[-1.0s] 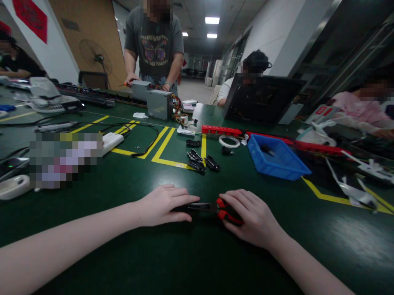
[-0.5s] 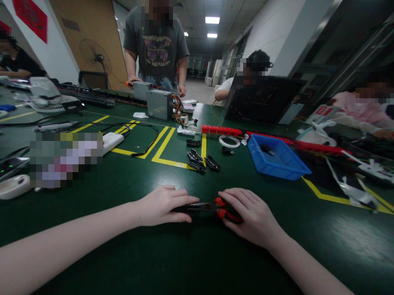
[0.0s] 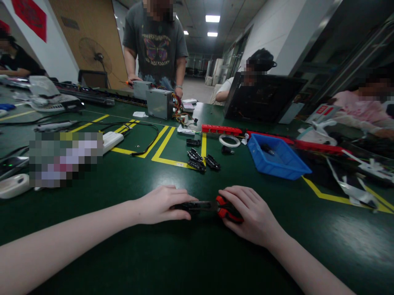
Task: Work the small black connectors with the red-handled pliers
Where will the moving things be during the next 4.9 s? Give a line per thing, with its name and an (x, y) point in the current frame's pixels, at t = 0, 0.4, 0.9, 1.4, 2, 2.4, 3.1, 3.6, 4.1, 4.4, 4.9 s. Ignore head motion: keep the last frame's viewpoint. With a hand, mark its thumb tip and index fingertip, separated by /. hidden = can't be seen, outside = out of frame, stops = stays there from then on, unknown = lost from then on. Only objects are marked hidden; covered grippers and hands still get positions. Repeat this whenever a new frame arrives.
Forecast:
left hand: (190, 217)/(199, 204) (190, 216)/(200, 204) (190, 216)/(199, 198) (190, 218)/(201, 199) (190, 212)/(200, 199) (190, 215)/(199, 202) (190, 213)/(199, 194) (191, 216)/(198, 192) (191, 214)/(198, 196) (190, 217)/(200, 198) (189, 224)/(199, 205)
right hand: (225, 211)/(219, 192) (226, 211)/(218, 193) (225, 214)/(219, 195) (223, 213)/(217, 191) (223, 213)/(216, 193) (223, 216)/(217, 198) (228, 214)/(222, 199) (228, 214)/(223, 200) (228, 215)/(222, 201) stops

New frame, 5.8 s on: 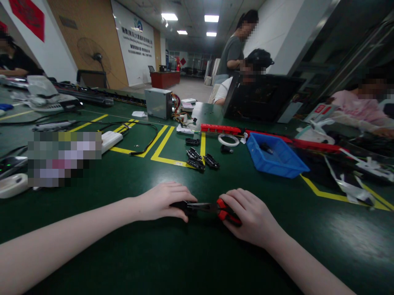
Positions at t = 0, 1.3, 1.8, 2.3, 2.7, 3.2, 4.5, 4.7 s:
left hand: (189, 222)/(196, 203) (186, 219)/(191, 204) (187, 219)/(189, 204) (188, 222)/(190, 205) (189, 222)/(191, 205) (188, 211)/(193, 206) (187, 208)/(190, 207) (187, 207)/(191, 206)
right hand: (226, 212)/(218, 199) (227, 207)/(220, 190) (227, 207)/(219, 192) (225, 209)/(218, 195) (215, 217)/(218, 198) stops

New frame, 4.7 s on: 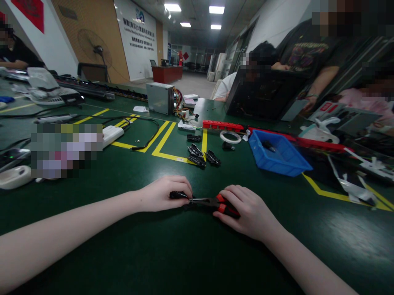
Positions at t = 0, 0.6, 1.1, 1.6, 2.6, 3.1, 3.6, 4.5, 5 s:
left hand: (187, 202)/(192, 201) (187, 204)/(197, 201) (187, 201)/(193, 202) (186, 211)/(193, 200) (186, 206)/(196, 198) (186, 207)/(197, 196) (186, 206)/(199, 196) (186, 204)/(202, 191) (186, 204)/(202, 193)

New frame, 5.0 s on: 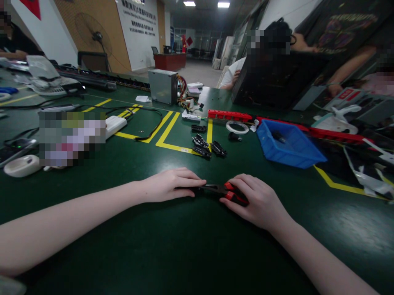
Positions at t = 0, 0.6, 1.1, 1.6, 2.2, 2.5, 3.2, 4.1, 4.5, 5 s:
red-handled needle-nose pliers: (228, 191) (227, 190) (226, 191) (226, 193) (225, 195) (225, 195) (227, 194) (227, 171) (228, 173) (230, 174)
left hand: (193, 194)/(209, 184) (189, 190)/(205, 183) (193, 196)/(205, 188) (193, 203)/(200, 192) (191, 204)/(197, 196) (191, 204)/(196, 196) (192, 204)/(196, 195) (193, 191)/(195, 191) (195, 195)/(195, 192) (194, 197)/(195, 193)
right hand: (224, 198)/(228, 185) (224, 198)/(227, 185) (224, 198)/(225, 182) (224, 199)/(225, 183) (223, 202)/(223, 183) (225, 199)/(224, 183) (224, 199)/(225, 181) (234, 180)/(228, 170) (233, 182)/(229, 168) (236, 185)/(240, 164)

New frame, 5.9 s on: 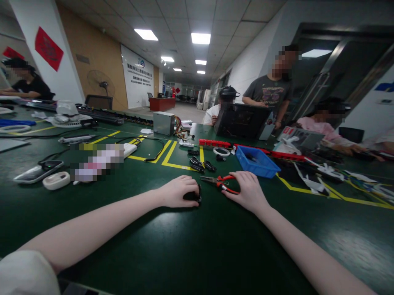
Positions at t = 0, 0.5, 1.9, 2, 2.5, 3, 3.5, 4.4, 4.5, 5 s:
red-handled needle-nose pliers: (219, 182) (219, 185) (220, 187) (219, 190) stops
left hand: (198, 207)/(198, 197) (198, 202)/(197, 195) (197, 198)/(202, 190) (197, 198)/(203, 190) (197, 199)/(203, 189) (197, 200)/(201, 187) (196, 195)/(196, 189) (197, 198)/(196, 187) (198, 198)/(194, 188) (198, 197)/(194, 190)
right hand: (225, 189)/(229, 174) (223, 192)/(226, 176) (224, 195)/(227, 180) (224, 197)/(226, 182) (223, 198)/(225, 186) (222, 199)/(222, 187) (222, 198)/(224, 186) (222, 198)/(223, 186) (221, 198)/(223, 186) (222, 197)/(223, 182)

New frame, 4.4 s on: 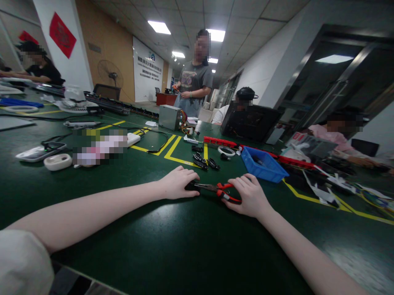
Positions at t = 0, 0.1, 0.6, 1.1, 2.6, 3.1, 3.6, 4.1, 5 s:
left hand: (199, 194)/(198, 183) (199, 194)/(196, 184) (200, 194)/(196, 186) (200, 196)/(197, 187) (200, 194)/(199, 186) (198, 194)/(199, 186) (199, 193)/(202, 183) (199, 190)/(207, 179) (198, 191)/(207, 180)

